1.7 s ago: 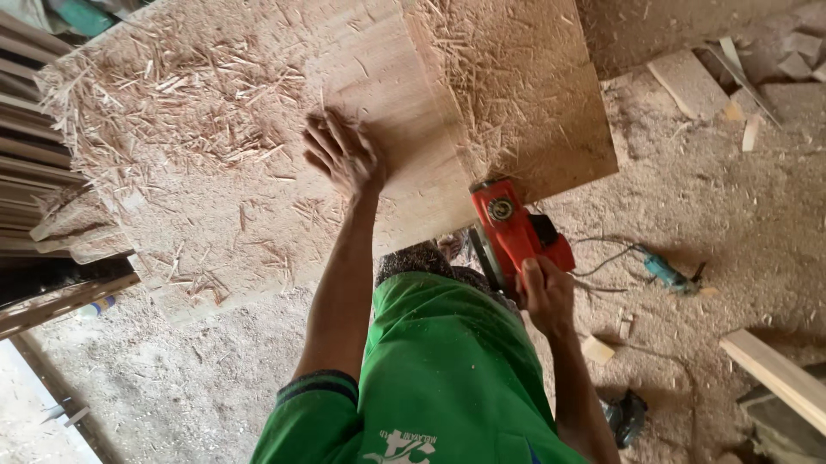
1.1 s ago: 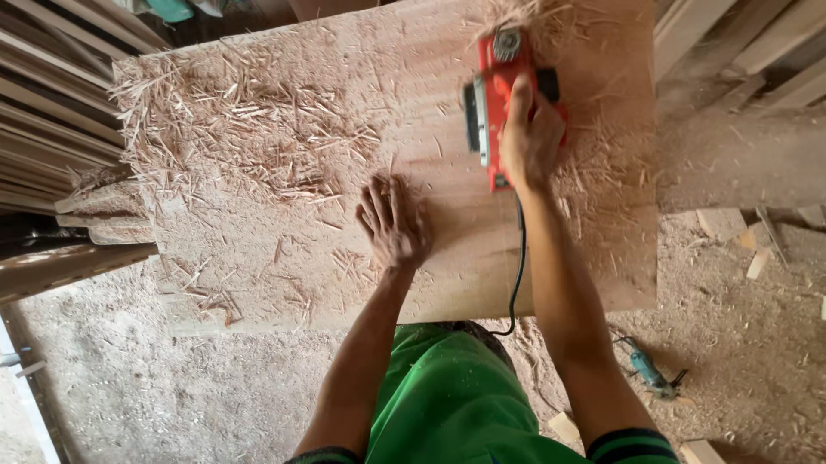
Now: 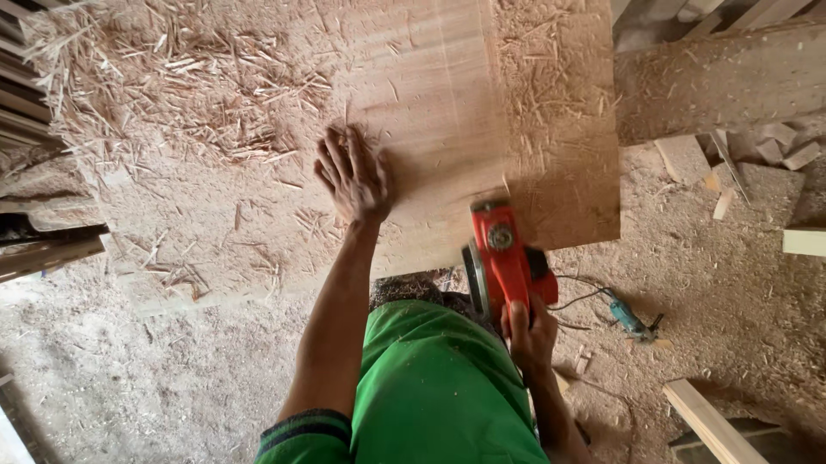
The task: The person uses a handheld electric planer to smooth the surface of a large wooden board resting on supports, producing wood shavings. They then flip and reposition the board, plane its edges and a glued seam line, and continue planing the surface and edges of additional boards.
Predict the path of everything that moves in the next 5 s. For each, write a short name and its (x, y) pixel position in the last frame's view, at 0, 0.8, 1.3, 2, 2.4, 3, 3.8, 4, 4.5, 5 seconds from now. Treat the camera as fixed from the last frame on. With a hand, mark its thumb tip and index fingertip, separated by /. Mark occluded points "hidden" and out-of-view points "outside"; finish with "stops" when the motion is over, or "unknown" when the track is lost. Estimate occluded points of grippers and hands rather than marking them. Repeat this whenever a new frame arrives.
red electric hand planer: (505, 264) (465, 72) outside (471, 131) (516, 310) (503, 254) (486, 239) (508, 244) (582, 354) (596, 370)
left hand: (381, 153)/(345, 128) (386, 163)/(353, 136) (389, 173)/(355, 145) (387, 166)/(350, 141) (402, 188)/(371, 156) (465, 260)/(459, 239) (397, 206)/(399, 200) (387, 210)/(392, 197) (541, 284)/(559, 262) outside
right hand: (516, 298)/(507, 308) (474, 60)/(461, 80) outside (484, 149)/(472, 166) (523, 333)/(523, 327) (446, 291)/(462, 270) (450, 290)/(458, 284) (449, 282)/(467, 253) (602, 366)/(600, 360) (613, 400)/(608, 392)

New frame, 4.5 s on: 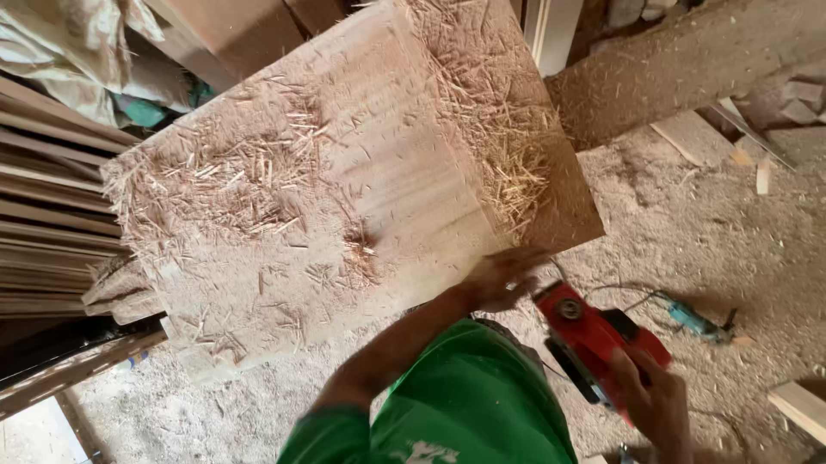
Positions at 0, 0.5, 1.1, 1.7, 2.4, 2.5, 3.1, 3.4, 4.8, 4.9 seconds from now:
red electric hand planer: (600, 348) (626, 366) (538, 281) (454, 118) (448, 113) (473, 161) (501, 214) (455, 131) (519, 265) (533, 294)
left hand: (535, 282)/(548, 258) (461, 12)/outside (384, 203)/(357, 182) (383, 201)/(356, 183) (387, 210)/(359, 191) stops
right hand: (620, 355)/(622, 351) (650, 393)/(645, 388) (550, 306)/(541, 323) (448, 103)/(449, 123) (451, 113)/(446, 122) (483, 177)/(481, 191) (514, 224)/(508, 245) (463, 125)/(449, 133) (538, 289)/(526, 300) (553, 317)/(539, 326)

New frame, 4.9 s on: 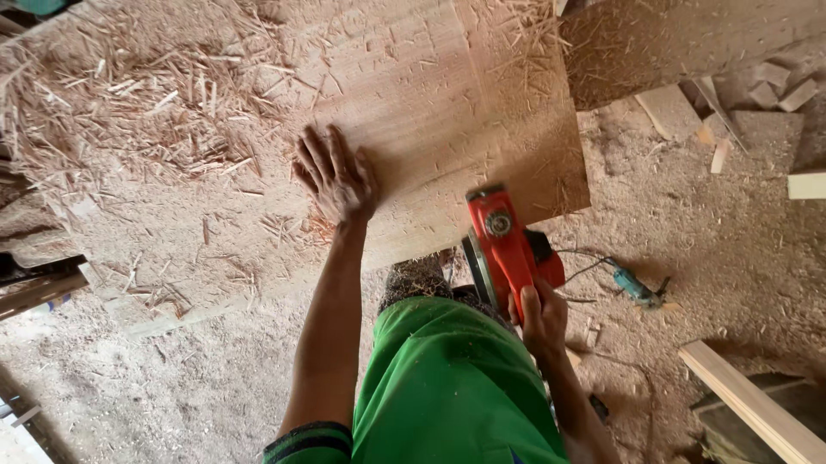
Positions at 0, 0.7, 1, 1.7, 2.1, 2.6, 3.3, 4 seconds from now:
red electric hand planer: (508, 255) (417, 6) outside (469, 181) (528, 241) (514, 217) (495, 211) (530, 232)
left hand: (360, 148)/(326, 123) (357, 156)/(326, 129) (359, 159)/(327, 130) (356, 151)/(325, 126) (466, 192)/(469, 175) (479, 240)/(468, 218) (451, 234)/(441, 234) (395, 129)/(350, 106)
right hand: (527, 281)/(510, 288) outside/(414, 10) outside (476, 202)/(465, 204) (507, 261)/(520, 258) (442, 262)/(472, 253) (451, 269)/(458, 269) (533, 246)/(539, 249)

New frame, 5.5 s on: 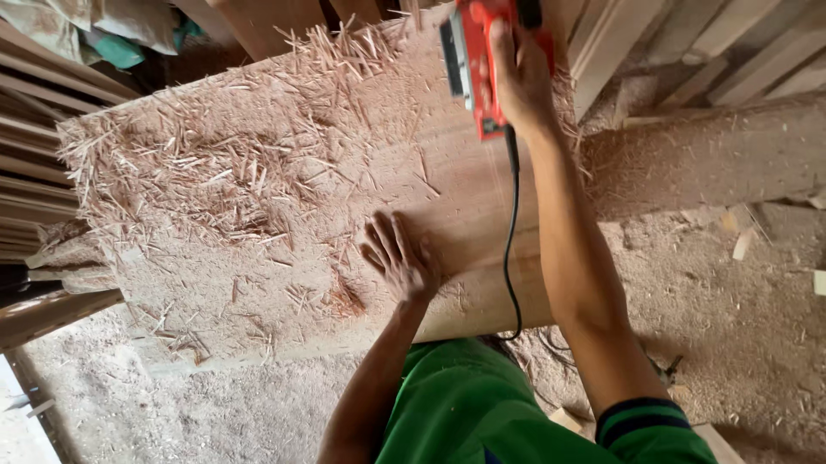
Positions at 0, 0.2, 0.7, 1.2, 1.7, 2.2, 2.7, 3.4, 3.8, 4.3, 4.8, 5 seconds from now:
red electric hand planer: (493, 58) (515, 153) (549, 332) (510, 164) (483, 45) (474, 15) (529, 261) (517, 201) (479, 21) (498, 152) (548, 365) (565, 367)
right hand: (501, 26)/(485, 46) (522, 162)/(508, 168) (564, 355)/(548, 362) (517, 157)/(504, 165) (499, 9)/(474, 22) outside (540, 286)/(526, 286) (521, 204)/(505, 211) outside (502, 155)/(488, 160) (563, 387)/(550, 394) (579, 387)/(561, 391)

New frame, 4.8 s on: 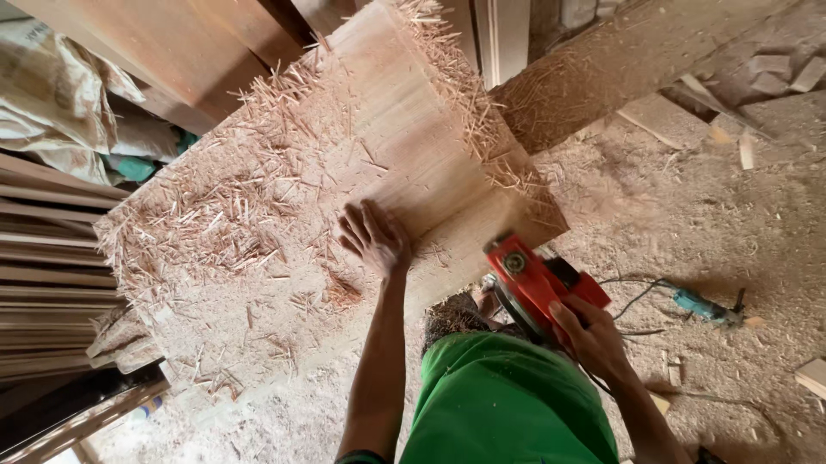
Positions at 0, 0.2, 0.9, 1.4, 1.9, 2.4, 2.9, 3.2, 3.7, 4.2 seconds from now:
red electric hand planer: (538, 291) (550, 284) (377, 52) (416, 132) (535, 252) (513, 232) (515, 227) (549, 239) (672, 310) (610, 275)
left hand: (388, 210)/(359, 198) (386, 212)/(360, 198) (372, 228)/(338, 218) (370, 228)/(337, 218) (471, 202)/(476, 194) (486, 266)/(470, 259) (391, 193)/(390, 169) (443, 222)/(448, 218) (518, 140)/(532, 104) (354, 77)/(323, 58)
right hand: (556, 305)/(552, 321) (567, 296)/(558, 310) (369, 22)/(361, 39) (422, 137)/(422, 158) (529, 282)/(539, 275) (488, 302)/(495, 293) (464, 289)/(476, 250) (559, 242)/(565, 243) (716, 310)/(679, 319) (631, 300)/(635, 303)

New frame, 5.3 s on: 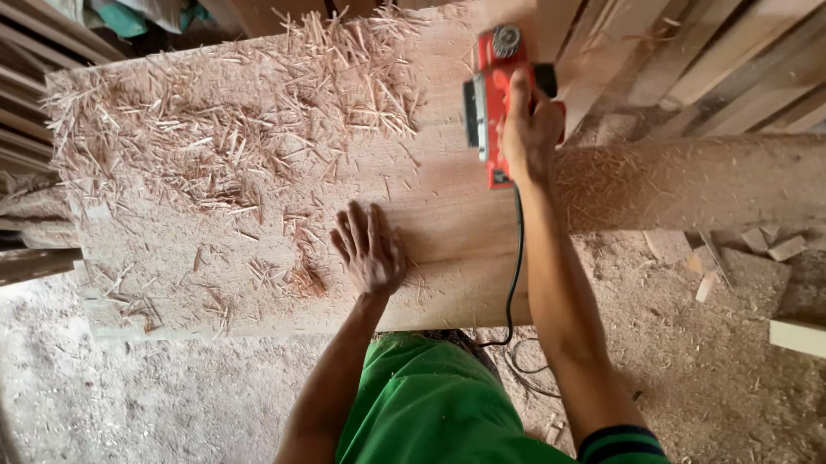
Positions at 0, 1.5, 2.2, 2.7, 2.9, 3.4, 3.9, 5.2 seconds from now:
red electric hand planer: (507, 103) (523, 302) (499, 84) (489, 36) (490, 41) (516, 293) (514, 264) (487, 18)
right hand: (521, 74)/(499, 93) (538, 318)/(518, 333) (528, 48)/(498, 68) outside/(504, 14) outside/(498, 11) (527, 317)/(512, 328) (523, 275)/(508, 278) outside

